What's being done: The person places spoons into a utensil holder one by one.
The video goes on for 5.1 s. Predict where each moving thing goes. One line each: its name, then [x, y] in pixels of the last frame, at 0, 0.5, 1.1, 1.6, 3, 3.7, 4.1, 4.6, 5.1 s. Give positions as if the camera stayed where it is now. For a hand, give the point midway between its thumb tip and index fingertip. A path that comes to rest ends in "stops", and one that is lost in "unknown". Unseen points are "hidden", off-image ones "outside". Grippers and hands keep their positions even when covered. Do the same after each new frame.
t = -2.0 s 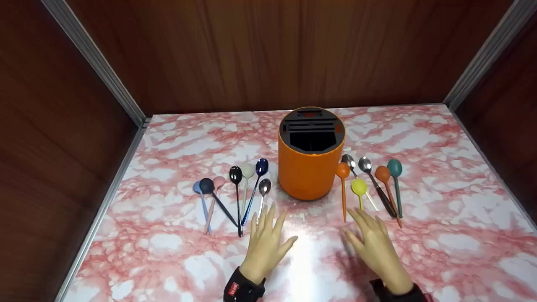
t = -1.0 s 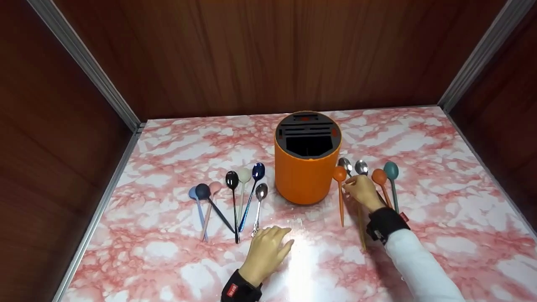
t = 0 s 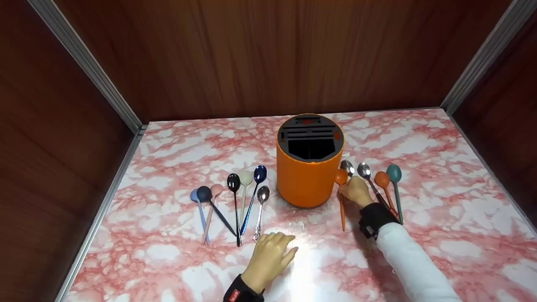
bright orange plastic spoon: [341, 200] [346, 200] [350, 205] [340, 216] [336, 221] [337, 217] [336, 212] [340, 201] [343, 189]
left hand: [299, 239] [303, 242] [313, 243] [320, 236] [334, 241] [334, 236] [334, 232] [335, 221] [337, 209]
right hand: [347, 190] [348, 186] [351, 193] [346, 204] [343, 209] [344, 202] [343, 196] [348, 185] [351, 173]

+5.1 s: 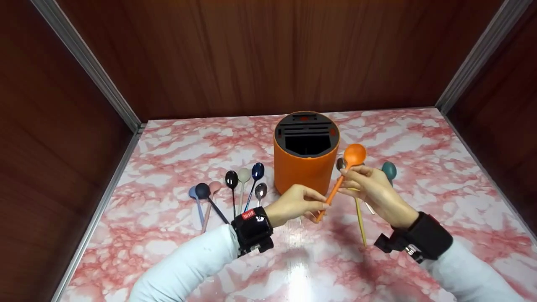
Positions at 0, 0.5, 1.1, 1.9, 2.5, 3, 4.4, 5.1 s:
bright orange plastic spoon: [338, 183] [341, 168] [344, 147] [353, 114] [343, 117] [336, 124] [305, 150] [305, 150]
left hand: [333, 203] [332, 187] [326, 170] [314, 185] [309, 202] [308, 209] [310, 215] [311, 217]
right hand: [346, 168] [350, 153] [353, 134] [361, 103] [352, 108] [343, 115] [349, 123] [361, 144]

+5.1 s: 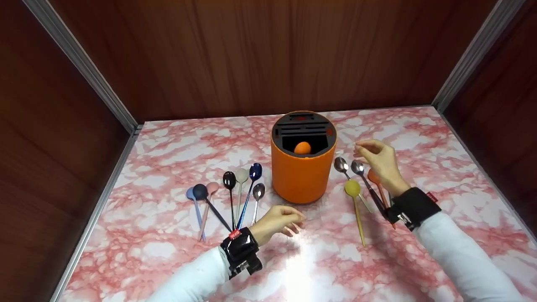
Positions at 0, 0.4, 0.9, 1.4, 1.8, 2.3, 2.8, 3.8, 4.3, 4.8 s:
yellow plastic spoon: [357, 211] [357, 211] [357, 211] [357, 211] [357, 211] [357, 211] [356, 211] [350, 207] [338, 205] [329, 208]
left hand: [309, 216] [305, 213] [297, 211] [296, 214] [297, 215] [297, 215] [299, 216] [304, 219] [307, 220] [313, 222]
right hand: [358, 143] [360, 162] [366, 178] [365, 191] [363, 195] [359, 198] [356, 202] [351, 194] [341, 192] [335, 196]

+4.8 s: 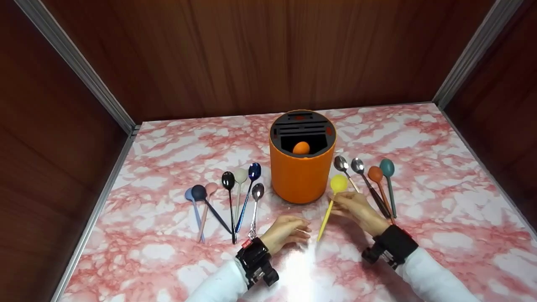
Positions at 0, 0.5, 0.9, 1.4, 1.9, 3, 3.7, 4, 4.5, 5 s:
yellow plastic spoon: [329, 209] [323, 211] [324, 211] [326, 208] [328, 202] [333, 190] [335, 174] [334, 168] [333, 156] [335, 145]
left hand: [313, 222] [322, 226] [323, 227] [325, 225] [327, 219] [329, 209] [330, 194] [329, 187] [326, 174] [324, 166]
right hand: [335, 195] [329, 198] [330, 197] [332, 193] [335, 187] [341, 175] [344, 159] [342, 153] [341, 140] [346, 130]

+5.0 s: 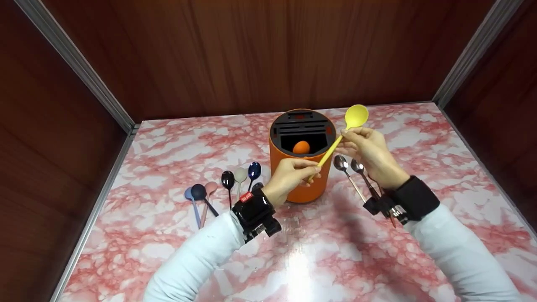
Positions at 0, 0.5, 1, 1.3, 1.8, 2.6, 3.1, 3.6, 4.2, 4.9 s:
yellow plastic spoon: [335, 144] [345, 125] [350, 109] [340, 118] [328, 127] [314, 145] stops
left hand: [324, 165] [320, 168] [313, 183] [310, 191] [310, 197] [308, 208] [304, 214] stops
right hand: [346, 129] [355, 111] [358, 100] [348, 109] [334, 117] [359, 139] [364, 157] [358, 169] [356, 176] [355, 181]

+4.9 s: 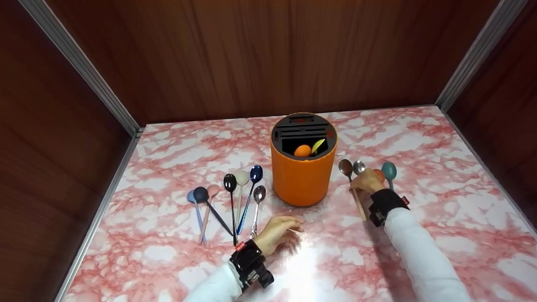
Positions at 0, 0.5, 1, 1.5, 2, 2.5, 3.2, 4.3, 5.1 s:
steel spoon with cream handle: [354, 190] [352, 194] [349, 197] [341, 203] [331, 209] [327, 211] [328, 209] [334, 195] [337, 182]
left hand: [307, 221] [310, 222] [314, 221] [319, 223] [324, 224] [326, 229] [327, 228] [331, 213] [334, 203]
right hand: [357, 185] [352, 188] [350, 189] [345, 195] [336, 201] [332, 203] [334, 201] [342, 185] [343, 173]

